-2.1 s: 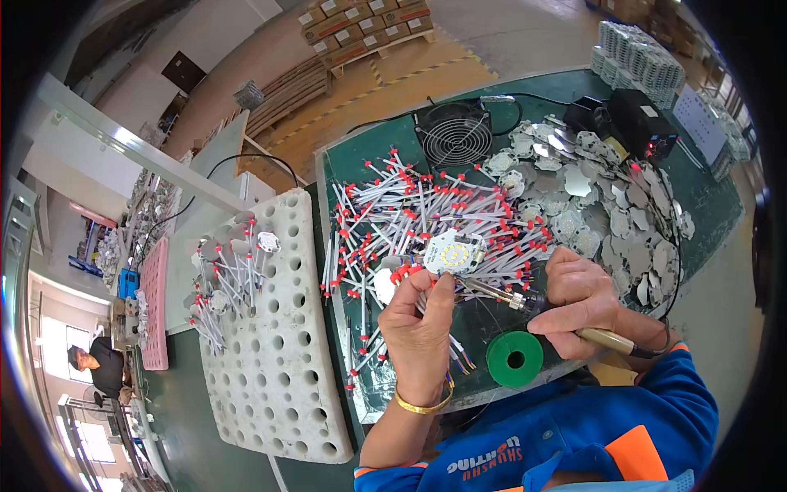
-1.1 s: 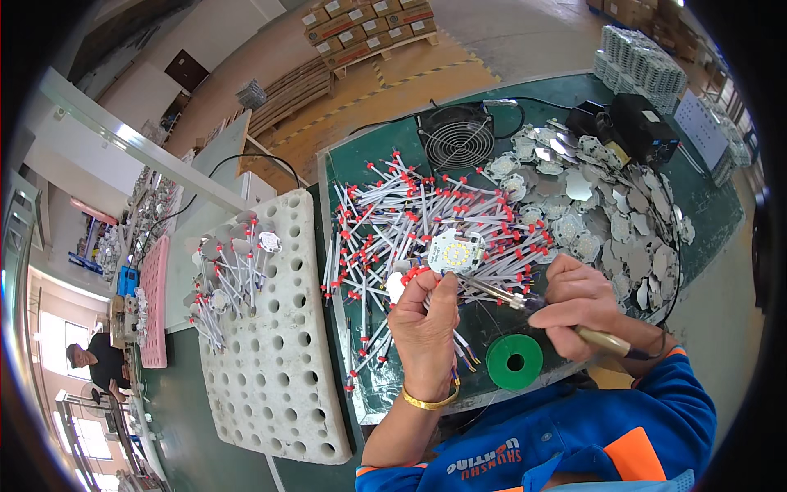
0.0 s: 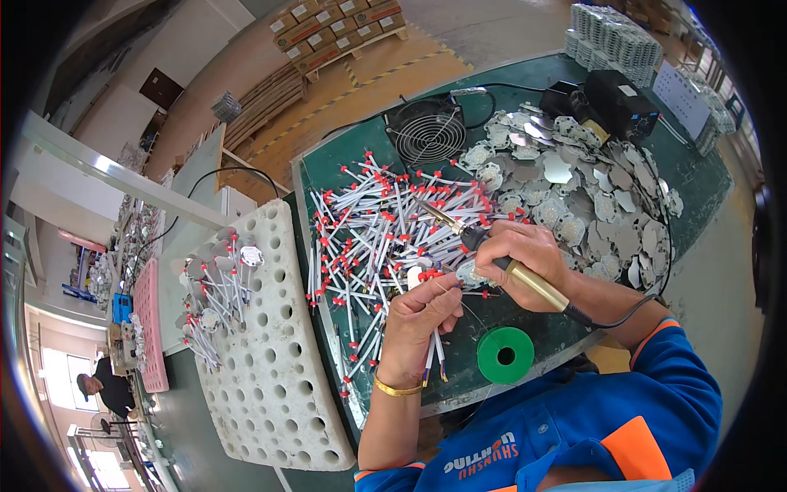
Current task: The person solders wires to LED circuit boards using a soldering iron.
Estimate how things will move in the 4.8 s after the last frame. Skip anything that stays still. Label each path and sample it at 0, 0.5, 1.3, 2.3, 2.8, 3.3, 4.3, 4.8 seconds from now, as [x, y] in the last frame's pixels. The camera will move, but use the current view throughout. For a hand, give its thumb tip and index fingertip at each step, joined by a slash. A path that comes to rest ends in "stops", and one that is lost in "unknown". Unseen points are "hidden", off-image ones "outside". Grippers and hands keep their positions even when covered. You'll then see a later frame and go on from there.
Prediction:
soldering iron: [494, 255] [493, 270] [502, 262] [549, 291] [549, 302] [546, 299] [514, 261] [507, 278]
bunch of red-tipped wires with LED boards: [422, 285] [422, 286] [421, 290] [388, 286] [383, 285] [386, 285] [408, 288] [450, 281]
white LED board: [472, 272] [472, 281] [476, 283] [461, 279] [461, 273] [461, 276] [491, 282] [492, 309]
left hand: [451, 291]/[454, 274] [458, 295]/[462, 284] [459, 292]/[461, 283] [438, 287]/[436, 276] [438, 289]/[432, 279] [438, 290]/[434, 280] [462, 297]/[455, 282] [477, 302]/[483, 300]
right hand: [481, 271]/[484, 261] [489, 279]/[484, 275] [485, 280]/[494, 271] [551, 329]/[540, 294] [552, 311]/[533, 311] [546, 306]/[533, 308] [499, 276]/[509, 267] [494, 302]/[502, 288]

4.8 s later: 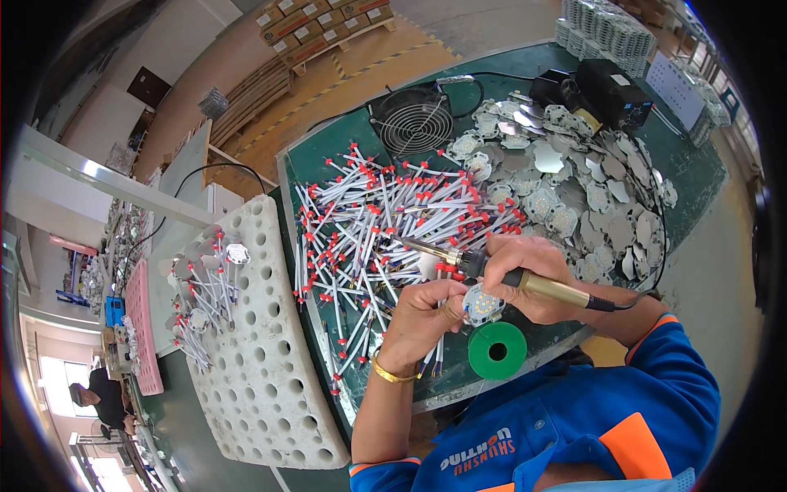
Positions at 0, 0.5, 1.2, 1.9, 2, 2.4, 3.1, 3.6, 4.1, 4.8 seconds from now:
soldering iron: [498, 272] [548, 216] [560, 252] [555, 243] [559, 239] [555, 236] [507, 234] [494, 277] [491, 232] [477, 236]
bunch of red-tipped wires with LED boards: [439, 276] [423, 271] [403, 281] [460, 239] [468, 236] [408, 244] [415, 265] [420, 271] [408, 271] [404, 275]
white LED board: [483, 304] [463, 271] [416, 259] hidden hidden hidden hidden hidden hidden hidden
white LED board: hidden hidden [549, 261] [540, 261] [545, 257] [531, 249] [480, 252] [476, 269] [467, 257] [461, 264]
left hand: [467, 296]/[474, 294] [445, 282]/[448, 278] [419, 281]/[409, 278] [491, 266]/[487, 249] [495, 270]/[491, 255] [449, 259]/[442, 251] [450, 274]/[458, 267] [451, 275]/[458, 271] [452, 282]/[449, 265] [447, 286]/[442, 270]
right hand: [485, 297]/[493, 283] [526, 225]/[527, 211] [555, 274]/[551, 258] [543, 269]/[550, 250] [547, 267]/[553, 246] [538, 256]/[548, 231] [485, 259]/[496, 233] [494, 297]/[484, 288] [480, 258]/[480, 231] [475, 268]/[470, 243]

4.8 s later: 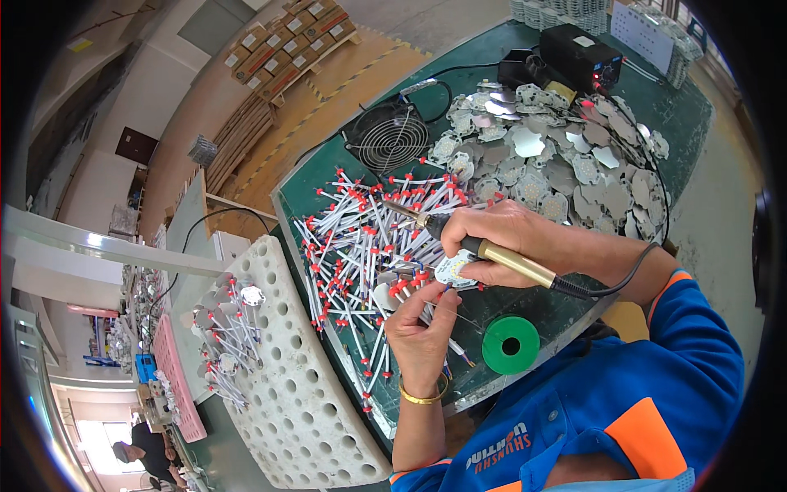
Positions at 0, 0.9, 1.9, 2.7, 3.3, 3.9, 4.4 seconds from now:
soldering iron: [465, 241] [465, 243] [543, 314] [538, 313] [483, 256] [501, 258] [502, 268]
bunch of red-tipped wires with LED boards: [406, 290] [408, 296] [383, 316] [382, 315] [411, 294] [428, 300] [420, 303]
white LED board: [457, 269] [448, 279] [425, 278] [421, 277] [463, 275] [472, 276] [473, 281]
left hand: [449, 292]/[442, 278] [453, 299]/[453, 298] [424, 300]/[429, 312] [420, 298]/[425, 310] [453, 292]/[451, 279] stops
right hand: [471, 272]/[459, 249] [459, 288]/[455, 253] [562, 347]/[527, 317] [527, 321]/[514, 322] [473, 276]/[470, 264] [483, 281]/[495, 269] [482, 290]/[490, 278]

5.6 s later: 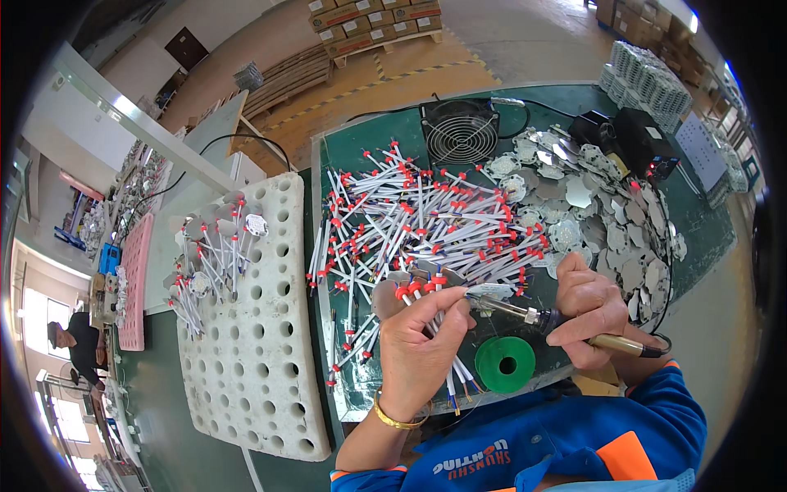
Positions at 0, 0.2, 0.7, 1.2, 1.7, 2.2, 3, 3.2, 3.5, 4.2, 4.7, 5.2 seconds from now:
soldering iron: [569, 330] [564, 325] [542, 285] [537, 285] [547, 271] [584, 250] [586, 242] [580, 244] [551, 246] [538, 238] [539, 241] [528, 265]
bunch of red-tipped wires with LED boards: [412, 294] [413, 290] [429, 286] [447, 278] [451, 279] [410, 272] [446, 235] [416, 239] [409, 257] [446, 268] stops
white LED board: [488, 293] [485, 293] [495, 293] [505, 310] [473, 279] hidden hidden hidden hidden hidden hidden hidden
white LED board: hidden hidden hidden hidden hidden [561, 262] [560, 253] [547, 258] [518, 272] [492, 263] [497, 258] [485, 281]
left hand: [461, 306]/[464, 294] [460, 303]/[462, 291] [469, 297]/[473, 288] [481, 301]/[484, 292] [460, 299]/[452, 299] [444, 285]/[455, 274] [481, 263]/[475, 253] [461, 255]/[457, 253] [439, 274]/[441, 269] [477, 287]/[479, 284] [484, 294]/[482, 285] [484, 297]/[479, 286]
right hand: [564, 335]/[556, 341] [561, 329]/[550, 336] [524, 300]/[527, 291] [518, 308]/[528, 293] [528, 277]/[540, 261] [573, 270]/[579, 250] [565, 260]/[578, 241] [555, 263]/[570, 241] [527, 276]/[541, 248] [505, 264]/[526, 234] [505, 268]/[528, 238] [503, 285]/[520, 260]

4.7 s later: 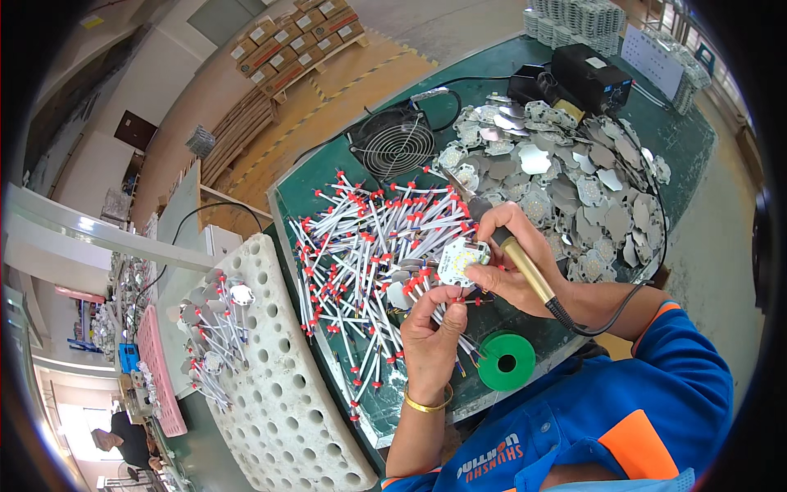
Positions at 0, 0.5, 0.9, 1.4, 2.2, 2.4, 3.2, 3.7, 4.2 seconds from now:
soldering iron: [499, 234] [493, 265] [505, 237] [485, 249] [489, 250] [544, 263] [555, 323] [556, 325] [562, 307]
bunch of red-tipped wires with LED boards: [416, 288] [422, 289] [424, 290] [411, 293] [401, 297] [382, 309] [384, 319] [385, 317] [385, 312]
white LED board: [464, 262] [458, 289] [468, 263] [458, 278] [441, 287] [422, 293] [427, 304] [429, 303] [428, 294]
left hand: [461, 302]/[460, 291] [464, 303]/[457, 292] [454, 303]/[454, 287] [463, 304]/[456, 291] [453, 312]/[448, 297] [436, 320]/[429, 305] [439, 327]/[433, 316] [441, 327]/[435, 314] [442, 321]/[437, 309]
right hand: [473, 273]/[486, 235] [474, 291]/[481, 264] [477, 275]/[488, 241] [471, 286]/[473, 255] [470, 295]/[474, 263] [533, 298]/[515, 270] [558, 326]/[541, 341] [557, 329]/[538, 345] [552, 314]/[537, 321]

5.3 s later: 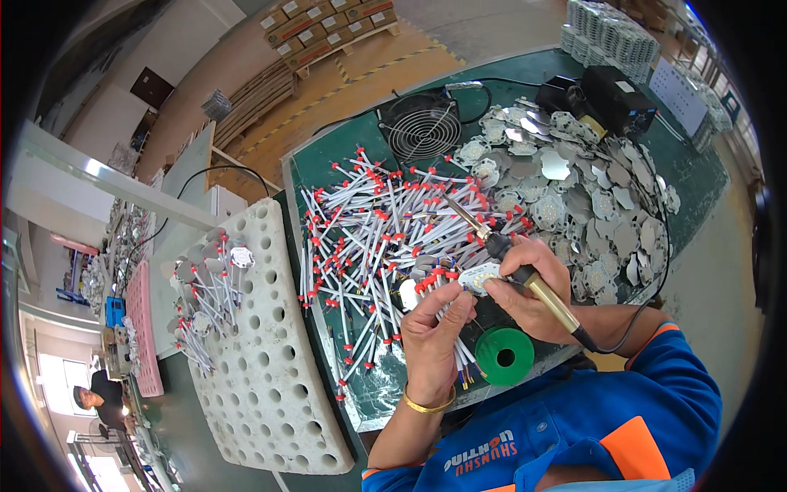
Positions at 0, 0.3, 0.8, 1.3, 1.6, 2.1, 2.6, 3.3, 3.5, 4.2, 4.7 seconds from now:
soldering iron: [516, 267] [537, 269] [577, 315] [570, 314] [569, 309] [524, 280] [519, 283] [562, 214] [557, 213] stops
bunch of red-tipped wires with LED boards: [430, 285] [412, 293] [404, 297] [406, 295] [413, 290] [432, 286] [453, 286] [399, 274] [398, 253] [437, 226] [397, 239]
white LED board: [481, 278] [477, 290] [481, 301] [482, 299] [481, 296] [495, 295] [493, 313] [418, 249] [415, 224] [419, 219] [422, 216]
left hand: [464, 300]/[460, 283] [458, 305]/[454, 293] [459, 316]/[454, 305] [459, 314]/[456, 302] [458, 308]/[457, 298] [476, 305]/[476, 291] [472, 302]/[481, 301] [435, 285]/[445, 273] [441, 270]/[445, 250] [474, 254]/[466, 242] [439, 254]/[435, 253]
right hand: [489, 285]/[508, 269] [514, 287]/[524, 274] [578, 328]/[567, 329] [561, 322]/[560, 329] [559, 316]/[554, 323] [505, 295]/[511, 280] [502, 303]/[507, 288] [552, 223]/[558, 208] [545, 227]/[551, 206] stops

